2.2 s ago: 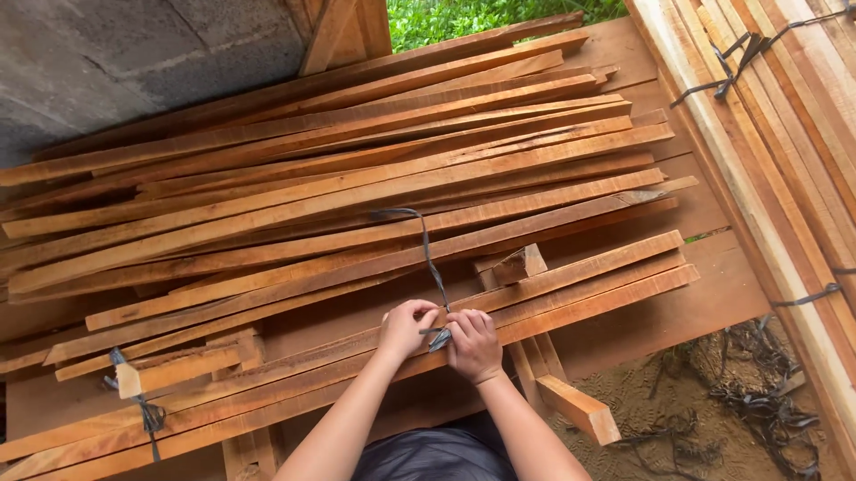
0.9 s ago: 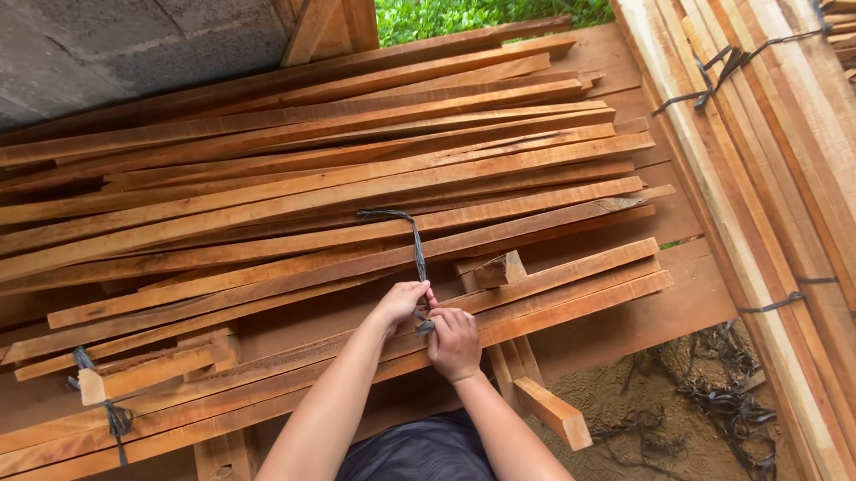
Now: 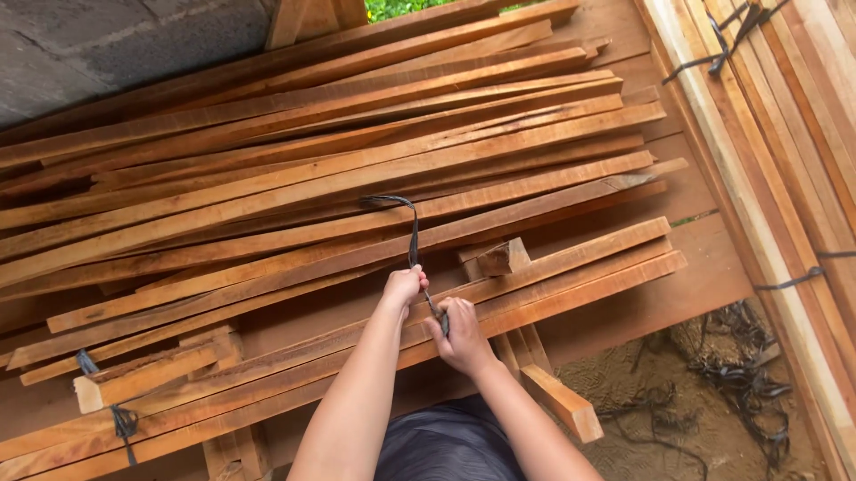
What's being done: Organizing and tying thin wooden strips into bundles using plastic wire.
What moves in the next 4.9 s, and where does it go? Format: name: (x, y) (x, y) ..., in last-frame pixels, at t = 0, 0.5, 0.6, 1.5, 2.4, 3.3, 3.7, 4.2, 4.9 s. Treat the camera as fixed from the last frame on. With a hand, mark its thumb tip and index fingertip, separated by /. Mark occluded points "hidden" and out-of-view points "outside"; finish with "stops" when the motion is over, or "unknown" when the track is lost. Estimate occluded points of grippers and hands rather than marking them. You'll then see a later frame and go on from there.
left hand: (418, 265)/(428, 277) (418, 263)/(428, 274) (417, 263)/(427, 275) (423, 261)/(433, 272) (416, 298)/(429, 287) (432, 297)/(436, 290) stops
right hand: (427, 320)/(436, 315) (429, 315)/(444, 319) (428, 311)/(439, 321) (425, 308)/(431, 328) (425, 288)/(429, 303) (426, 293)/(424, 296) (425, 289)/(435, 289) (439, 295)/(428, 289) (440, 302)/(440, 308)

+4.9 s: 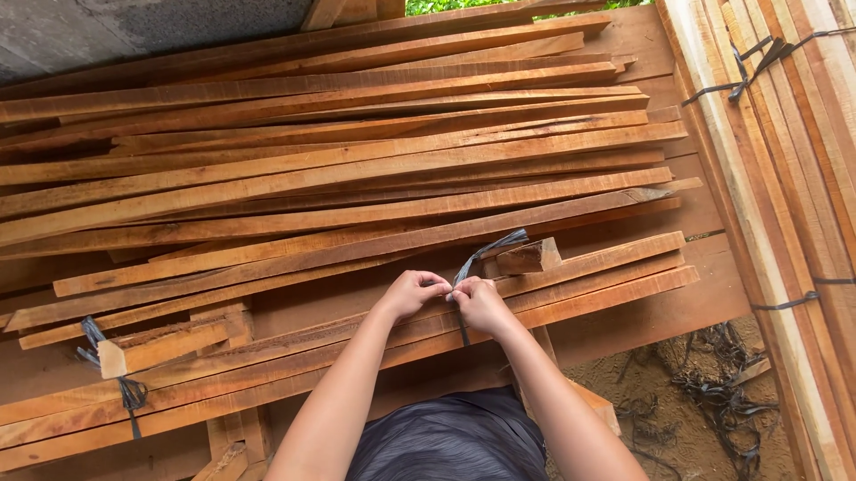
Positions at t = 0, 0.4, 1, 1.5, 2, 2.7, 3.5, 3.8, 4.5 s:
dark plastic tying string: (455, 287) (454, 285) (452, 283) (448, 283) (458, 285) (456, 284) (458, 293) (522, 386) (522, 386)
left hand: (449, 291)/(450, 289) (449, 288)/(448, 286) (444, 275)/(442, 278) (441, 269)/(432, 270) (457, 273)/(447, 275) (445, 256)/(449, 265) (447, 250)/(451, 259) (414, 292)/(409, 278) (388, 372)/(382, 306)
right hand: (454, 296)/(453, 301) (455, 294)/(451, 303) (456, 292)/(462, 296) (460, 311)/(459, 318) (458, 298)/(454, 298) (464, 298)/(457, 312) (469, 314)/(462, 307) (427, 355)/(436, 294) (443, 360)/(427, 293)

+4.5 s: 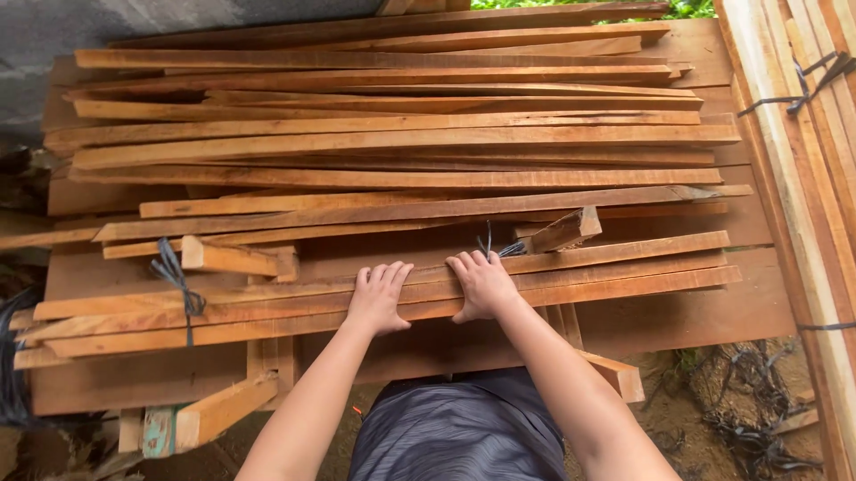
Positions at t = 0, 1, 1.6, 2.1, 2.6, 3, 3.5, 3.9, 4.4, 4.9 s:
bundle of thin wooden strips: (395, 297) (391, 346) (392, 345) (379, 344) (397, 329) (413, 330) (429, 340) (400, 343) (363, 357) (365, 354)
left hand: (405, 328)/(408, 265) (433, 374)/(416, 343) (401, 364)/(400, 312) (404, 356)/(397, 317) (519, 298)/(500, 298) (526, 300)/(504, 305) (531, 337)/(515, 302) (419, 351)/(428, 358) (270, 339)/(325, 350) (280, 343)/(319, 353)
right hand: (459, 322)/(452, 259) (462, 379)/(466, 336) (475, 361)/(468, 311) (466, 351)/(464, 305) (520, 328)/(508, 339) (532, 311)/(502, 310) (542, 315)/(509, 323) (455, 371)/(467, 387) (294, 363)/(334, 346) (301, 348)/(331, 334)

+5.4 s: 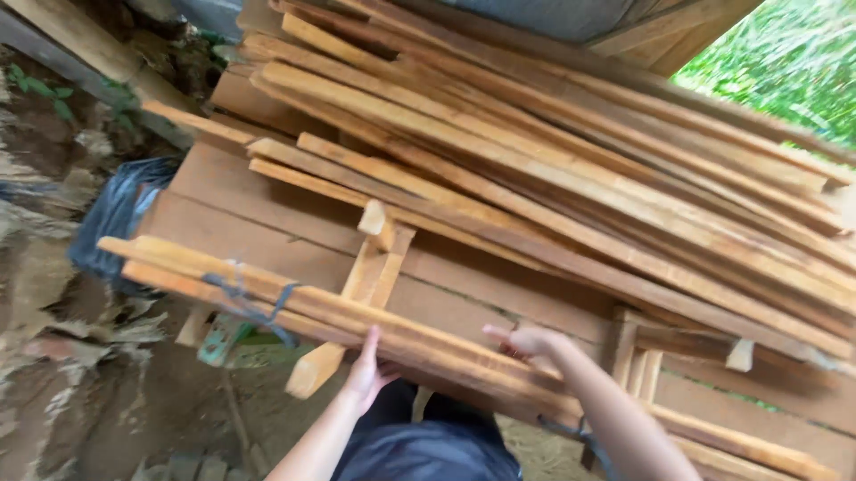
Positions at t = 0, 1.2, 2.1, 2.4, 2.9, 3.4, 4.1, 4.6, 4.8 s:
bundle of thin wooden strips: (448, 363) (484, 350) (476, 340) (479, 338) (484, 333) (475, 333) (476, 323) stops
left hand: (371, 333)/(390, 335) (450, 337)/(433, 355) (528, 389)/(559, 325) (541, 390)/(563, 329) (542, 387)/(551, 322) (446, 358)/(483, 302) (455, 353)/(489, 302) (457, 358)/(485, 298) (458, 353)/(486, 295)
right hand: (489, 329)/(501, 359) (538, 323)/(530, 324) (622, 387)/(581, 367) (636, 402)/(600, 386) (630, 388)/(586, 376) (493, 380)/(515, 308) (507, 339)/(519, 306) (514, 331)/(534, 333) (515, 328)/(534, 330)

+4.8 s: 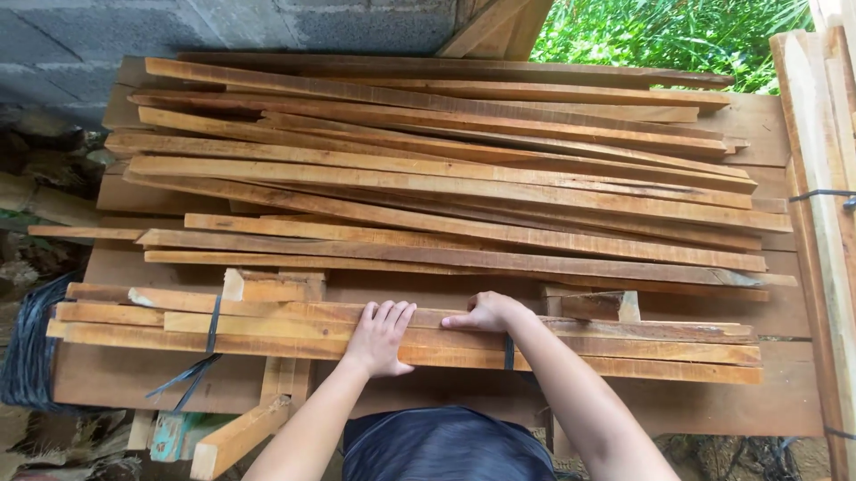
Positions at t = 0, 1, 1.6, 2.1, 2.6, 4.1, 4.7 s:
bundle of thin wooden strips: (404, 337) (409, 395) (414, 394) (410, 411) (412, 391) (431, 395) (447, 400)
left hand: (405, 370)/(412, 306) (416, 407)/(412, 359) (404, 402)/(410, 362) (436, 423)/(414, 387) (373, 400)/(387, 398) (554, 379)/(519, 378) (569, 376)/(531, 373)
right hand: (442, 329)/(470, 323) (466, 412)/(482, 368) (472, 418)/(484, 370) (437, 406)/(473, 378) (449, 383)/(457, 367) (572, 399)/(539, 396) (589, 393)/(553, 388)

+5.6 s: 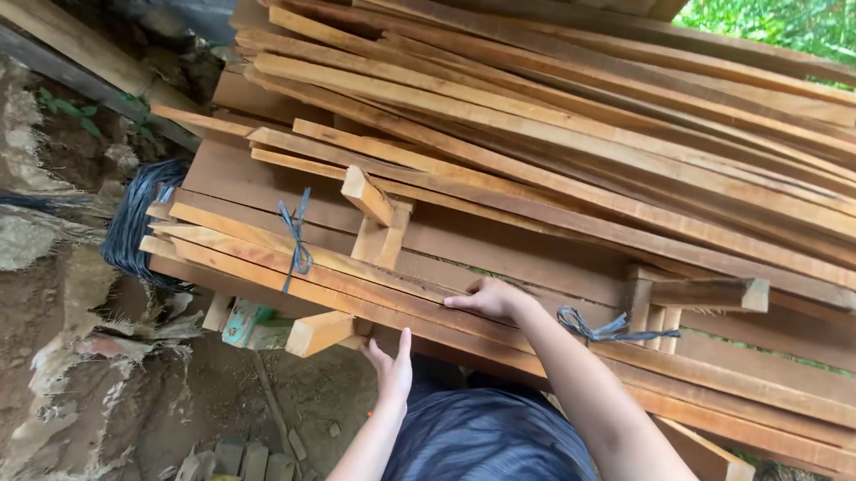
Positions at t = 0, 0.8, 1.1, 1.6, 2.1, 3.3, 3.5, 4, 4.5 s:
bundle of thin wooden strips: (448, 321) (455, 322) (454, 327) (412, 303) (379, 287) (456, 326) (448, 329) (470, 336) (557, 385)
left hand: (399, 333)/(369, 342) (373, 306)/(391, 305) (380, 307)/(394, 316) (270, 332)/(292, 326) (247, 260)/(268, 268) (382, 336)/(397, 336) (373, 313)/(393, 309) (379, 311)/(399, 303) (438, 333)/(479, 325)
right hand: (444, 308)/(466, 303) (475, 313)/(499, 316) (477, 318)/(504, 328) (343, 265)/(353, 254) (257, 245)/(298, 248) (514, 337)/(535, 320) (498, 340)/(521, 324) (523, 350)/(549, 327) (649, 450)/(692, 409)

